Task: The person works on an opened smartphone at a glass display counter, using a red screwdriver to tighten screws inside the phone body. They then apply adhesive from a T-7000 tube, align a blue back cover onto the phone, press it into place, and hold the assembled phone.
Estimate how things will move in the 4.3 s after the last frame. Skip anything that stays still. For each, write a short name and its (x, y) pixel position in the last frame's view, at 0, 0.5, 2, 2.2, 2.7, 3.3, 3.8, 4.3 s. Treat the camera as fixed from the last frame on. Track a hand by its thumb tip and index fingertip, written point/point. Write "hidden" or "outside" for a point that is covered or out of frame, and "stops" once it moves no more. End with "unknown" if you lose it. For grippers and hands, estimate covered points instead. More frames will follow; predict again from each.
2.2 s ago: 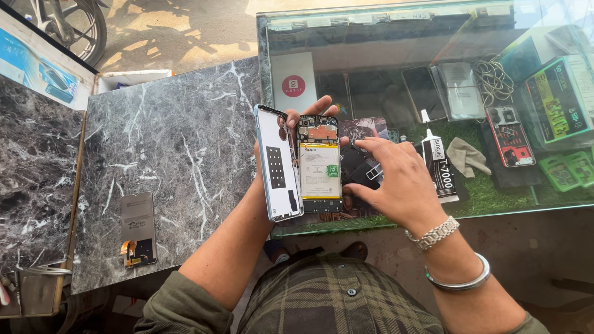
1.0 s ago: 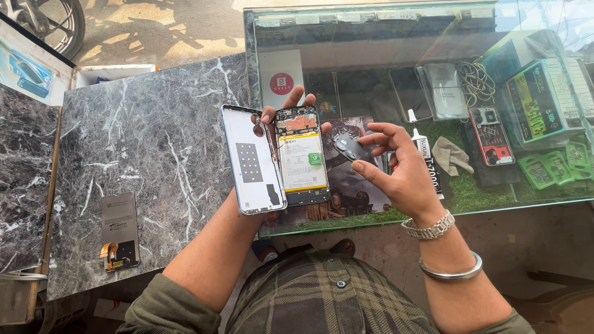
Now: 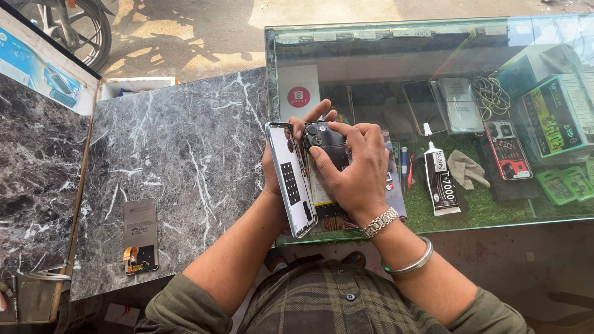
opened smartphone body: (322, 176) (332, 188) (349, 175) (356, 176) (355, 182) (350, 168) (349, 190) (352, 197)
light blue phone back cover: (291, 179) (300, 192) (317, 173) (325, 176) (309, 183) (298, 169) (300, 193) (303, 200)
black motherboard cover: (325, 142) (332, 150) (349, 140) (355, 142) (354, 150) (349, 136) (348, 154) (352, 160)
left hand: (280, 124)/(297, 137) (293, 135)/(307, 146) (309, 113)/(329, 133) (319, 119)/(333, 134) (310, 120)/(322, 143) (288, 134)/(315, 126) (303, 121)/(320, 148) (304, 126)/(321, 156)
right hand: (313, 153)/(333, 128) (318, 163)/(335, 136) (345, 149)/(342, 133) (353, 151)/(354, 130) (389, 140)/(394, 127) (376, 130)/(376, 119) (376, 146)/(371, 133) (382, 146)/(375, 141)

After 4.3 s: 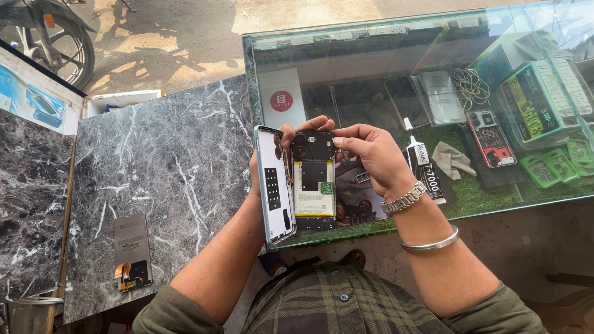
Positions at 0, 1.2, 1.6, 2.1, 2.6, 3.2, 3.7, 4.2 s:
opened smartphone body: (314, 180) (306, 179) (302, 175) (287, 172) (283, 165) (284, 171) (289, 178) (307, 176)
light blue phone back cover: (275, 186) (272, 182) (267, 177) (247, 174) (246, 166) (249, 172) (251, 179) (264, 177)
black motherboard cover: (314, 152) (306, 152) (301, 148) (288, 146) (283, 139) (284, 147) (290, 150) (307, 146)
left hand: (271, 127)/(286, 150) (270, 127)/(279, 146) (267, 122)/(276, 140) (255, 123)/(261, 136) (244, 120)/(252, 132) (245, 123)/(257, 136) (251, 126)/(262, 139) (265, 119)/(278, 139)
right hand: (339, 139)/(335, 135) (336, 134)/(328, 134) (315, 140)/(323, 135) (303, 135)/(316, 127) (274, 125)/(272, 113) (275, 132)/(273, 122) (302, 122)/(296, 113) (340, 128)/(333, 126)

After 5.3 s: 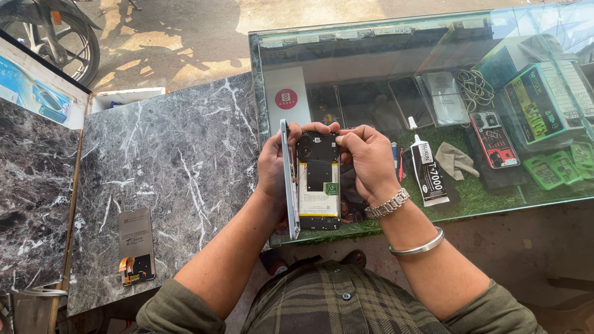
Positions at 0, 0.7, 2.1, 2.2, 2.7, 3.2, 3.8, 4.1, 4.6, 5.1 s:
opened smartphone body: (318, 181) (313, 185) (305, 188) (305, 187) (303, 189) (302, 192) (300, 186) (300, 185) (297, 182) (297, 180)
light blue phone back cover: (290, 180) (281, 183) (269, 184) (270, 184) (272, 185) (271, 189) (268, 184) (267, 183) (263, 181) (262, 178)
black motherboard cover: (317, 153) (311, 157) (305, 160) (304, 160) (303, 161) (302, 163) (300, 156) stops
left hand: (293, 130)/(293, 142) (284, 133)/(286, 150) (267, 133)/(275, 153) (267, 133)/(275, 152) (274, 139)/(276, 153) (272, 140)/(273, 156) (272, 133)/(272, 148) (270, 131)/(273, 146) (268, 128)/(271, 143) (266, 125)/(270, 142)
right hand: (342, 137)/(342, 137) (338, 145)/(333, 138) (330, 162)/(324, 140) (329, 163)/(324, 139) (326, 163)/(322, 141) (332, 157)/(324, 143) (323, 153)/(328, 133) (326, 140)/(333, 121) (314, 130)/(312, 124) (311, 129)/(309, 133)

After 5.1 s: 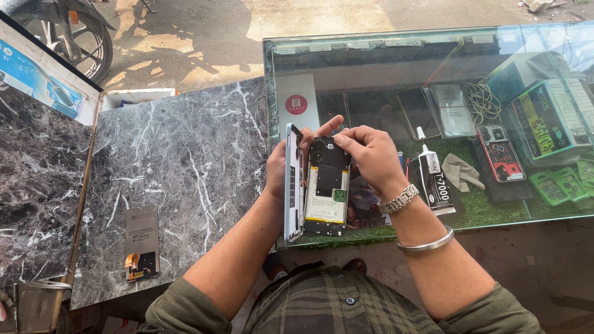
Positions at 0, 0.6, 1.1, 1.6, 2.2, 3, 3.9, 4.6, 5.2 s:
opened smartphone body: (328, 186) (324, 192) (294, 184) (285, 213) (307, 212) (321, 213) (297, 218) (301, 225) (311, 212)
light blue phone back cover: (294, 183) (289, 190) (243, 202) (243, 231) (269, 216) (285, 224) (259, 231) (264, 237) (275, 217)
black motherboard cover: (329, 159) (325, 164) (283, 156) (274, 184) (304, 183) (312, 188) (290, 195) (294, 200) (309, 186)
red screwdriver: (407, 168) hidden hidden hidden hidden hidden hidden hidden (417, 232)
left hand: (300, 132)/(304, 148) (292, 134)/(300, 151) (236, 147)/(251, 165) (225, 193)/(242, 190) (262, 160)/(275, 179) (271, 176)/(286, 193) (251, 195)/(263, 203) (254, 197)/(266, 205) (271, 167)/(281, 183)
right hand: (339, 137)/(335, 141) (337, 141)/(340, 132) (366, 133)/(375, 129) (299, 109)/(297, 96) (359, 150)/(365, 123) (413, 170)/(404, 165) (413, 218)/(416, 235) (382, 191)/(396, 182) (423, 225)/(414, 214)

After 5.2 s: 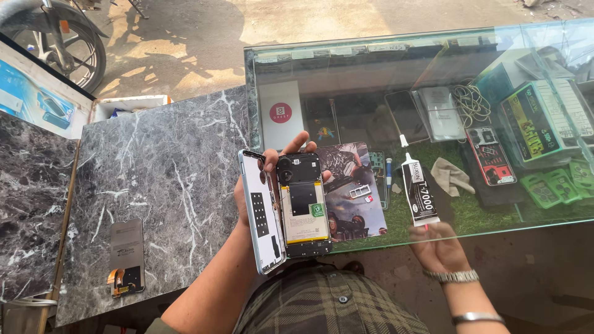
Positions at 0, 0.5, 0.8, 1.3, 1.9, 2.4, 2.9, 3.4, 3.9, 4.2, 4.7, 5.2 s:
light blue phone back cover: (262, 212) (269, 206) stops
red screwdriver: (425, 228) (417, 227) (356, 135) (356, 133) (348, 134) (336, 149) (332, 149) (332, 146) (335, 147) (338, 132) stops
left hand: (257, 154)/(268, 171) (265, 151)/(275, 171) (268, 151)/(277, 169) (266, 152)/(274, 173) (268, 155)/(275, 173) (274, 159)/(276, 175) stops
right hand: (432, 220)/(422, 209) (392, 245)/(394, 212) (345, 156)/(396, 101) (344, 147)/(386, 102) (339, 151)/(372, 106) (333, 141)/(348, 125) (340, 137)/(346, 129) (338, 140)/(348, 126) (336, 139)/(352, 126) (331, 146)/(348, 111) (332, 145)/(363, 99) (330, 148)/(354, 101)

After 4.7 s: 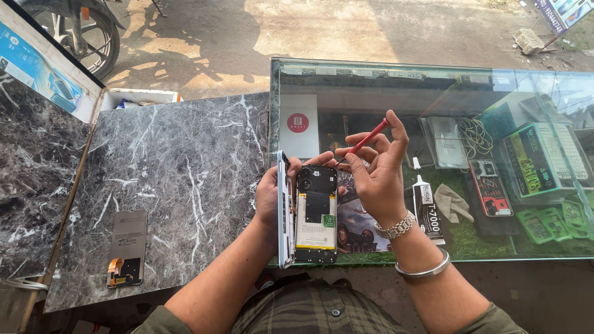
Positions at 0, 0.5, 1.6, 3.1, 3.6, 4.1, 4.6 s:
red screwdriver: (365, 141) (361, 141) (349, 158) (338, 146) (329, 159) (330, 155) (329, 153)
left hand: (290, 162)/(295, 175) (293, 160)/(294, 176) (291, 163)/(293, 178) (288, 163)/(291, 174) (279, 163)/(294, 175) (281, 161)/(293, 176) (277, 156)/(292, 175)
right hand: (350, 156)/(387, 113) (347, 158)/(379, 114) (347, 147)/(365, 139) (330, 162)/(356, 119) (332, 155)/(343, 143) (328, 154)/(342, 140) (331, 153)/(343, 144)

